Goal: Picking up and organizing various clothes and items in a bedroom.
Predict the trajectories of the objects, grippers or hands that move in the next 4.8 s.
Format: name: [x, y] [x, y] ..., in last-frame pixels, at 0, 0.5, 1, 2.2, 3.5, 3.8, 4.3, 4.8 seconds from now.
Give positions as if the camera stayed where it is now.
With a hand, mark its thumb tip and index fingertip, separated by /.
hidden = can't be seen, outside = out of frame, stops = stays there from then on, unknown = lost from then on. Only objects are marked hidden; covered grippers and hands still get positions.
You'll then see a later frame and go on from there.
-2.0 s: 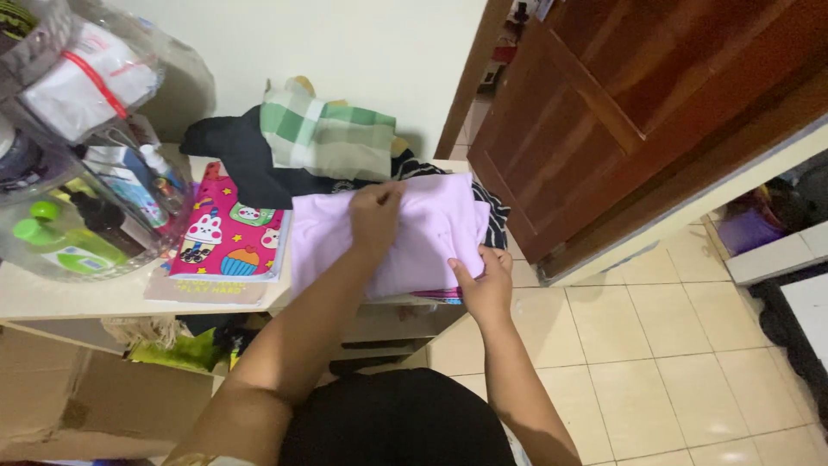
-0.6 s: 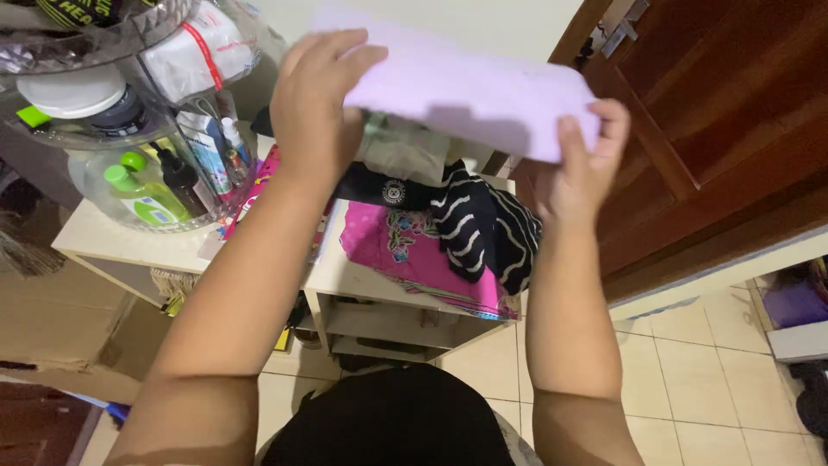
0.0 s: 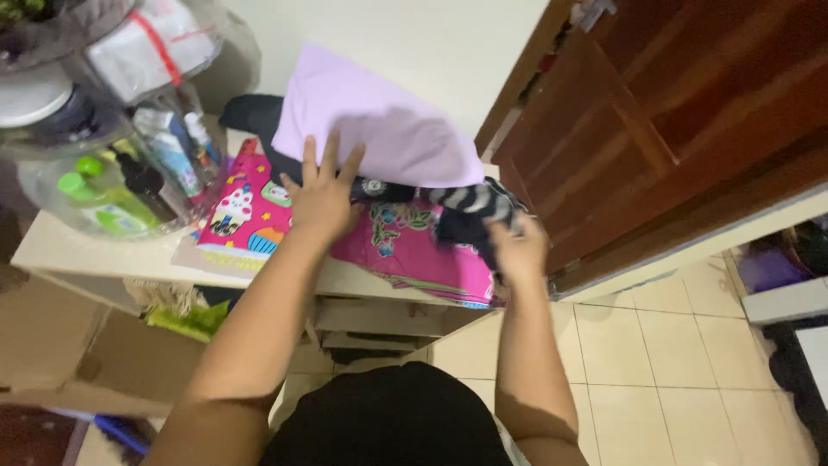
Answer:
black sweater with white stripes: [476, 214] [618, 255] [650, 245] [662, 195] [553, 281] [549, 267] [557, 291] [537, 294]
left hand: [359, 211]/[364, 146] [520, 253]/[526, 151] [600, 122]/[620, 121] [777, 51]/[760, 11] [582, 274]/[586, 227] [551, 235]/[553, 215] [553, 292]/[560, 267] [539, 264]/[556, 260]
right hand: [494, 223]/[506, 220] [736, 233]/[697, 194] outside [772, 245]/[793, 231] [622, 274]/[627, 274] [589, 280]/[588, 280] [625, 288]/[616, 284] [577, 288]/[585, 290]

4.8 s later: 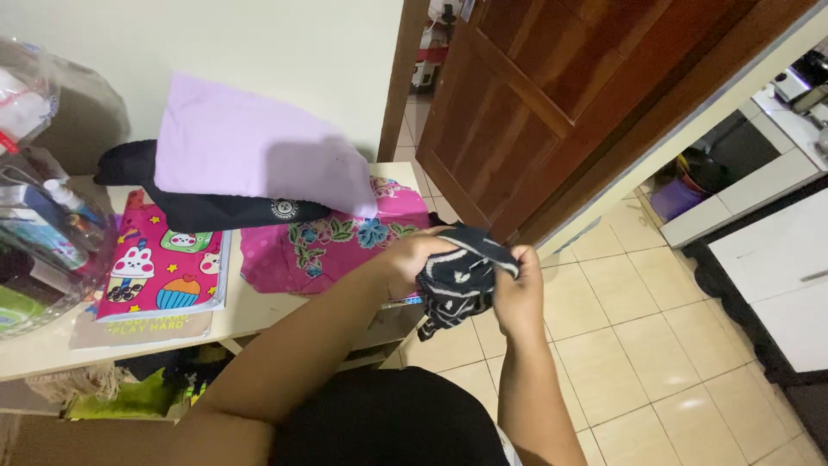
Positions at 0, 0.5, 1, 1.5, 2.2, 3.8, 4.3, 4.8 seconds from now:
black sweater with white stripes: [459, 274] [458, 278] [467, 287] [471, 279] [470, 287] [461, 293] [605, 226] [535, 254]
left hand: [453, 246]/[468, 238] [446, 235]/[465, 238] [459, 250]/[457, 210] [467, 251]/[485, 221] [491, 280]/[500, 217] [482, 255]/[493, 239] [518, 137]/[551, 94] [642, 167]/[689, 129]
right hand: [495, 259]/[502, 259] [480, 279]/[489, 257] [511, 273]/[498, 250] [499, 267]/[512, 254] [492, 285]/[491, 275] [529, 281]/[527, 272] outside [566, 233]/[577, 218]

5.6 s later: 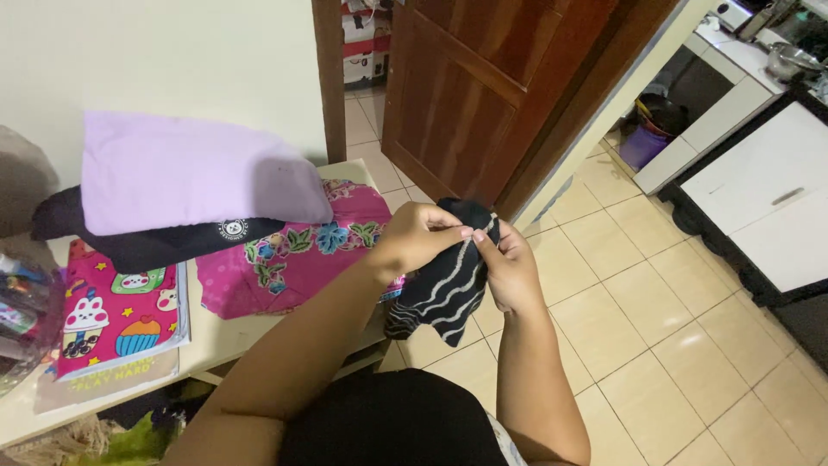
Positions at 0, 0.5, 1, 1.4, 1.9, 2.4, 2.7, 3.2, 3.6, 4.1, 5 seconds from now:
black sweater with white stripes: [442, 278] [453, 298] [477, 276] [491, 260] [463, 270] [578, 144] [535, 38] [453, 280] [408, 236] [409, 183] [324, 151]
left hand: [468, 233]/[462, 231] [458, 227]/[455, 234] [428, 199]/[429, 212] [451, 236]/[457, 242] [523, 211]/[536, 186] [409, 91]/[400, 53] [365, 106]/[401, 9] [324, 145]/[356, 175] [379, 143]/[400, 156] [434, 147]/[417, 100] outside
right hand: [479, 231]/[470, 221] [477, 247]/[480, 229] [521, 238]/[526, 225] [544, 229]/[550, 218] [524, 250]/[533, 189] outside [610, 175]/[611, 161] [672, 184]/[640, 177] [518, 154]/[494, 166] [469, 124]/[451, 47] [452, 180]/[442, 182]

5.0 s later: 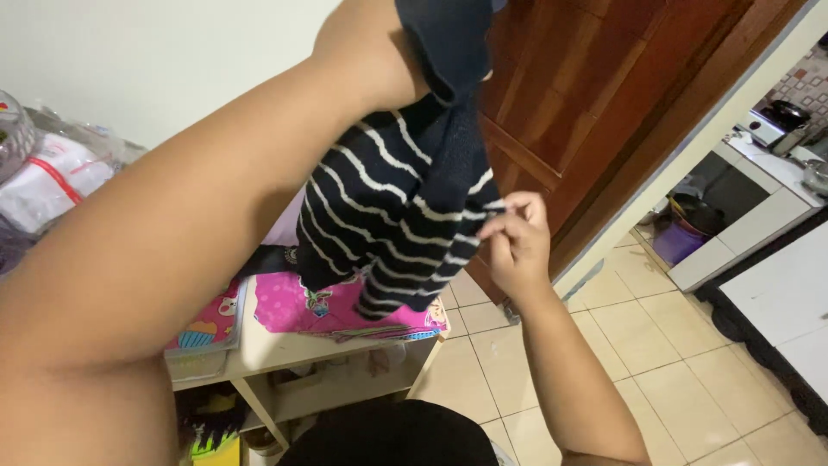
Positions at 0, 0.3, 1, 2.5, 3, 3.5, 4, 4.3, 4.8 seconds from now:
black sweater with white stripes: [401, 188] [406, 182] [386, 183] [411, 142] [348, 314] [369, 289] [368, 286] [342, 205] [239, 178]
left hand: [448, 67]/[432, 43] [451, 77]/[429, 55] [433, 72]/[429, 53] outside/[381, 17] [329, 302]/[338, 284] [348, 269]/[321, 262] [380, 297]/[377, 273] [354, 212]/[348, 198] [268, 218]/[206, 194]
right hand: [495, 226]/[487, 225] [453, 231]/[468, 206] [443, 258]/[435, 248] [446, 141]/[445, 118] [388, 369]/[367, 360] [405, 322]/[417, 283] [409, 319]/[395, 295] [391, 221]/[414, 203] [298, 171]/[325, 140]

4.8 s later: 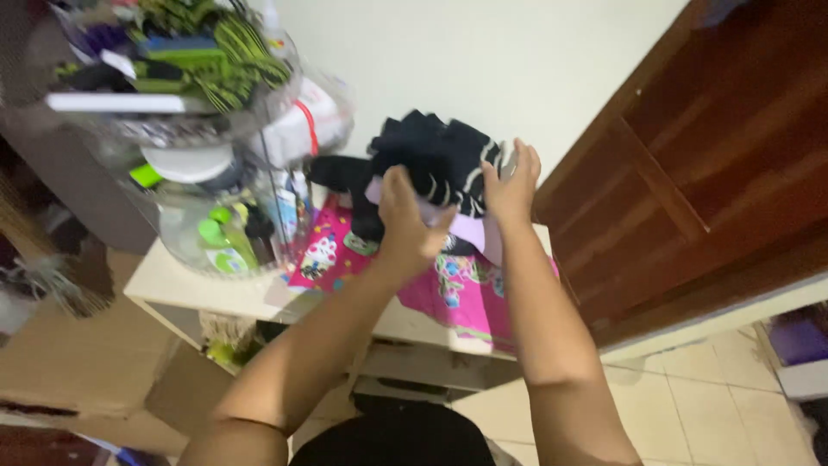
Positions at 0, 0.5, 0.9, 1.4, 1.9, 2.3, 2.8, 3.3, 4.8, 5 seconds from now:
black sweater with white stripes: [440, 158] [453, 164] [518, 182] hidden hidden hidden hidden hidden hidden hidden
left hand: [454, 204]/[406, 164] [457, 215]/[449, 179] [696, 345]/[683, 298] [759, 320]/[739, 288] [707, 182]/[685, 167] [628, 100]/[611, 90] [526, 24]/[508, 20] outside outside outside
right hand: [480, 162]/[517, 138] [505, 258]/[517, 222] [702, 386]/[735, 361] [780, 365]/[811, 345] [731, 222]/[740, 207] [674, 110]/[672, 100] [553, 15]/outside outside outside outside

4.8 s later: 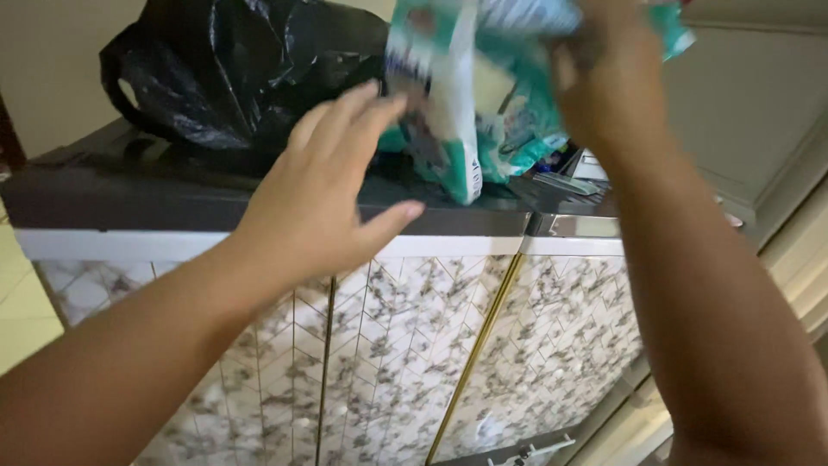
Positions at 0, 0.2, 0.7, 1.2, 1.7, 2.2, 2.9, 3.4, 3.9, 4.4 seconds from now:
long teal and white diaper packet strip: [492, 91] [508, 90] [703, 85] [757, 68] [636, 217] [587, 266] [486, 306] [519, 300] [702, 398] [627, 303]
teal and white diaper packet: hidden hidden hidden hidden [532, 152] [534, 161] [533, 168] [539, 172] [526, 160] [522, 145]
left hand: [413, 212]/[395, 104] [461, 154]/[390, 8] [458, 178]/[455, 111] [658, 163]/[611, 32] [524, 235]/[539, 189] [534, 228]/[526, 211] [510, 251]/[510, 236] [531, 250]/[512, 250] [525, 142]/[500, 92] [509, 98]/[519, 86]
right hand: [555, 48]/[560, 34] outside/[635, 0] outside [760, 93]/[786, 59] [676, 204]/[636, 199] [621, 264]/[561, 291] [534, 246]/[510, 234] [541, 273]/[551, 290] [801, 314]/[769, 342] [622, 203]/[644, 179]

